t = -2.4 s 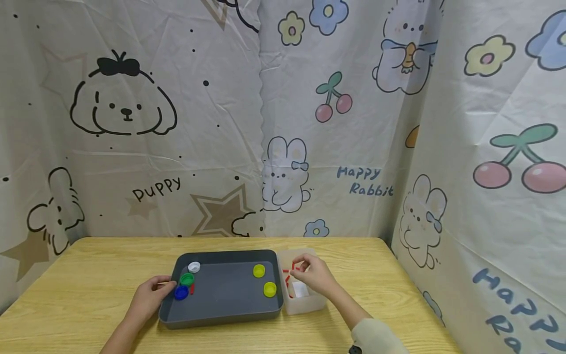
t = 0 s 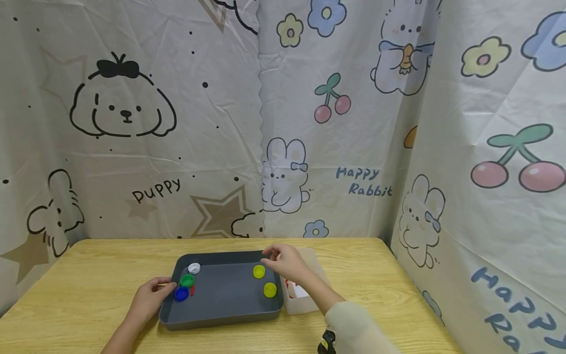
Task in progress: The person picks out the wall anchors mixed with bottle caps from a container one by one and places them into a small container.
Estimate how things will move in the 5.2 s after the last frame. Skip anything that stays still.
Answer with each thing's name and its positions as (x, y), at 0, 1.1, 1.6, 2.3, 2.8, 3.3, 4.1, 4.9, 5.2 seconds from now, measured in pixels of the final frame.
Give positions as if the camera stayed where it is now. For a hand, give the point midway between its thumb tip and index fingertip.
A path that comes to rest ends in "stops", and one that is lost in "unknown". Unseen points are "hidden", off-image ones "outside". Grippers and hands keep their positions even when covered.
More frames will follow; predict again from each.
red wall anchor: (193, 291) (193, 291) (193, 291) (193, 291) (192, 290) (192, 290) (192, 290) (197, 288) (203, 285)
right hand: (262, 256) (217, 278) (206, 282) (196, 289) (195, 286) (193, 287) (195, 288) (205, 286) (208, 283)

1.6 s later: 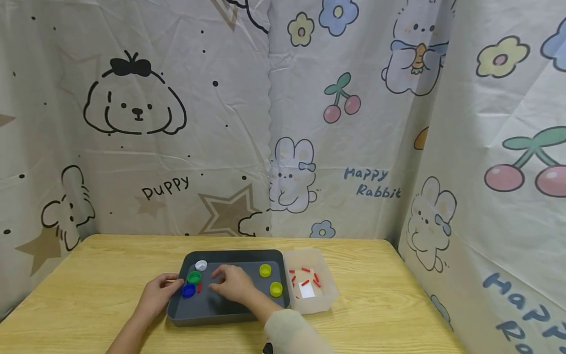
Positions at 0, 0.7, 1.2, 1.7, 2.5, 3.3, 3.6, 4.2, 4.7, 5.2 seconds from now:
red wall anchor: (199, 287) (199, 287) (199, 287) (199, 288) (199, 288) (204, 285) (210, 283) (223, 272) (233, 266) (246, 262)
right hand: (213, 280) (203, 286) (202, 284) (201, 284) (202, 286) (212, 284) (215, 281) (228, 271) (238, 266) (251, 261)

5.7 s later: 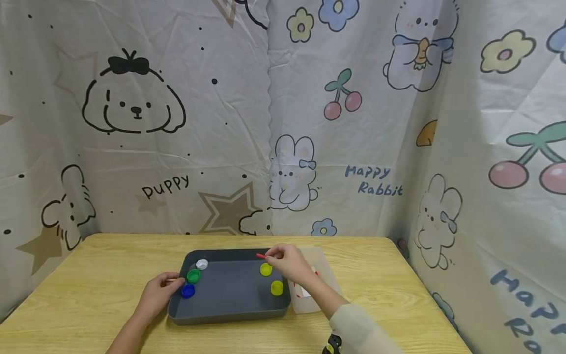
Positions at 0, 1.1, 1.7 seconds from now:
red wall anchor: (262, 256) (301, 258) (308, 257)
right hand: (265, 256) (304, 259) (310, 259)

